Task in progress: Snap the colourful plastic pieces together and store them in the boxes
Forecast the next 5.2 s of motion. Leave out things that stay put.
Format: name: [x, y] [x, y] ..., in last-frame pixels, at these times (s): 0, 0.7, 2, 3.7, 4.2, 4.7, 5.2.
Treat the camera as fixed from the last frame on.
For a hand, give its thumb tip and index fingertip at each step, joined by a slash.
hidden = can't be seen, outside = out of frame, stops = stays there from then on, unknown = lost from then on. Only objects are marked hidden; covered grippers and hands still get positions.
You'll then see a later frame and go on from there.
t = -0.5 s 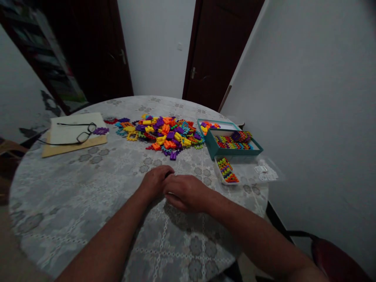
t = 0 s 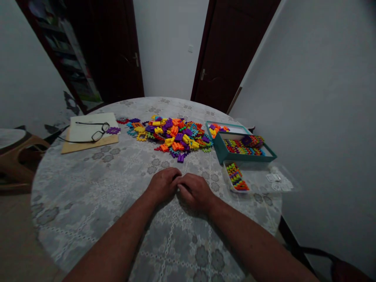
pile of colourful plastic pieces: [173, 136] [173, 136] [173, 136] [180, 139] [180, 144] [186, 143] [185, 142]
light purple square piece: [113, 130] [113, 130] [113, 130] [113, 130] [113, 130] [113, 130] [143, 149]
green square piece: hidden hidden hidden hidden [166, 167] [180, 176] hidden
left hand: [180, 178]/[181, 179] [179, 179]/[181, 179] [139, 141]/[133, 140] [152, 127]/[153, 131] [165, 148]/[163, 147] [170, 159]/[168, 153] [145, 166]/[144, 164]
right hand: [180, 188]/[175, 187] [186, 180]/[183, 182] [183, 182]/[183, 186] [180, 181]/[180, 187] [186, 176]/[181, 173] [190, 174]/[184, 170] [169, 197]/[160, 184]

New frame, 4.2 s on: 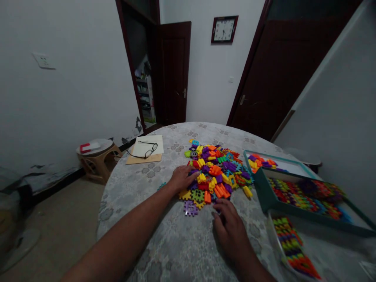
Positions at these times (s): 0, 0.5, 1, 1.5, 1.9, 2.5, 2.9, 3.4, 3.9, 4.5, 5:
light purple square piece: [190, 208] [190, 208] [192, 198] [194, 188] hidden hidden hidden hidden hidden hidden hidden
green square piece: [198, 196] [211, 211] hidden hidden hidden hidden hidden [218, 207] [219, 202] [219, 203] [219, 208]
stack of yellow, purple and green pieces: hidden hidden hidden hidden hidden hidden hidden [206, 206] [207, 209] [209, 215] [207, 212]
left hand: [199, 173]/[196, 171] [203, 188]/[201, 180] [179, 189]/[178, 186] [194, 189]/[191, 183] [193, 190]/[191, 186] [196, 196]/[197, 189] [193, 201]/[198, 192] [203, 213]/[204, 201] [204, 213]/[207, 201] [205, 214]/[210, 208] [205, 213]/[210, 204]
right hand: [218, 214]/[212, 208] [223, 213]/[216, 205] [197, 234]/[190, 215] [214, 211]/[207, 198] [213, 209]/[208, 198] [213, 209]/[209, 194] [215, 206]/[210, 198] [227, 201]/[222, 195] [218, 214]/[213, 213] [216, 220]/[213, 218] [224, 214]/[220, 210]

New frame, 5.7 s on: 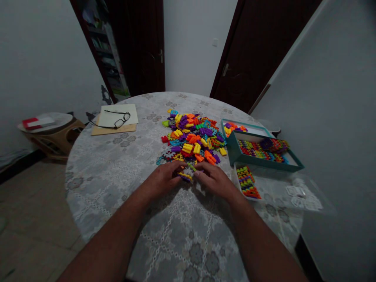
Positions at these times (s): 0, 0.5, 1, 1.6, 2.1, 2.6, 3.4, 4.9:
stack of yellow, purple and green pieces: [186, 177] [186, 179] [188, 180] [188, 180] [189, 179] [189, 180] [188, 180] [196, 177]
left hand: [180, 179]/[189, 167] [181, 181]/[186, 178] [183, 183]/[188, 179] [183, 182]/[190, 175] [183, 182]/[190, 173] [184, 183]/[191, 173] [184, 183]/[191, 170] [189, 177]/[192, 161]
right hand: [195, 172]/[192, 171] [200, 168]/[198, 171] [204, 171]/[202, 170] [192, 177]/[191, 182] [200, 177]/[200, 174] [199, 175]/[201, 169] [196, 177]/[195, 180] [195, 181]/[193, 175]

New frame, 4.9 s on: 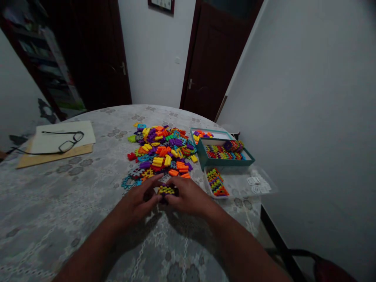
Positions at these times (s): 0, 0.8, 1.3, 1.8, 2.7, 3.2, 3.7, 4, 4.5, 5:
stack of yellow, purple and green pieces: [166, 192] [224, 145] [222, 146] [222, 147] stops
stack of orange, blue and grey pieces: hidden hidden hidden hidden [149, 182] [155, 185] [159, 182] [144, 187] [157, 194] [159, 200]
left hand: [160, 194]/[163, 176] [156, 188]/[159, 181] [156, 188]/[160, 183] [154, 185]/[157, 182] [139, 198]/[138, 180] [149, 195]/[154, 182] [151, 189]/[154, 177] [141, 182]/[143, 181] [148, 196]/[153, 193] [154, 204]/[161, 190]
right hand: [167, 197]/[165, 190] [225, 142]/[228, 140] [223, 144]/[230, 139] [224, 144]/[230, 139] [160, 195]/[155, 182] [163, 192]/[159, 185] [168, 183]/[164, 184] [156, 203]/[158, 190] [167, 190]/[163, 190] [162, 207]/[154, 207]

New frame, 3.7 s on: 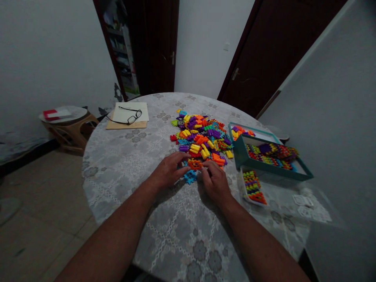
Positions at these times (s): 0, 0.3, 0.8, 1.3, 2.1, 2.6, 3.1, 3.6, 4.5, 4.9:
stack of orange, blue and grey pieces: [194, 164] [183, 164] [192, 174] [193, 180] [190, 189] [186, 184] stops
left hand: [188, 168]/[191, 159] [182, 160]/[183, 160] [186, 173]/[190, 172] [188, 181]/[196, 172] [170, 188]/[175, 170] [182, 181]/[187, 178] [181, 189]/[184, 184] [180, 185]/[183, 181] [178, 186]/[184, 180] [179, 185]/[184, 177]
right hand: [203, 168]/[199, 168] [189, 182]/[191, 171] [200, 174]/[196, 173] [195, 187]/[188, 184] [195, 187]/[186, 182] [193, 184]/[187, 177] [192, 185]/[188, 180] [197, 176]/[194, 168] [194, 178]/[189, 178] [194, 182]/[187, 180]

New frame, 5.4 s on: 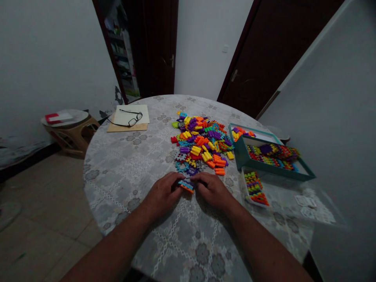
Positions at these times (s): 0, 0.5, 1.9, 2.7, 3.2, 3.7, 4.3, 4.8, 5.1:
teal square frame piece: [180, 168] [180, 168] [180, 168] [180, 168] [202, 174] hidden hidden hidden hidden
right hand: [199, 183]/[190, 180] [202, 174]/[202, 174] [201, 178]/[198, 178] [187, 172]/[184, 171] [208, 172]/[205, 173] [198, 185]/[194, 183] [190, 191]/[190, 177] [185, 190]/[187, 178] [187, 191]/[188, 181]

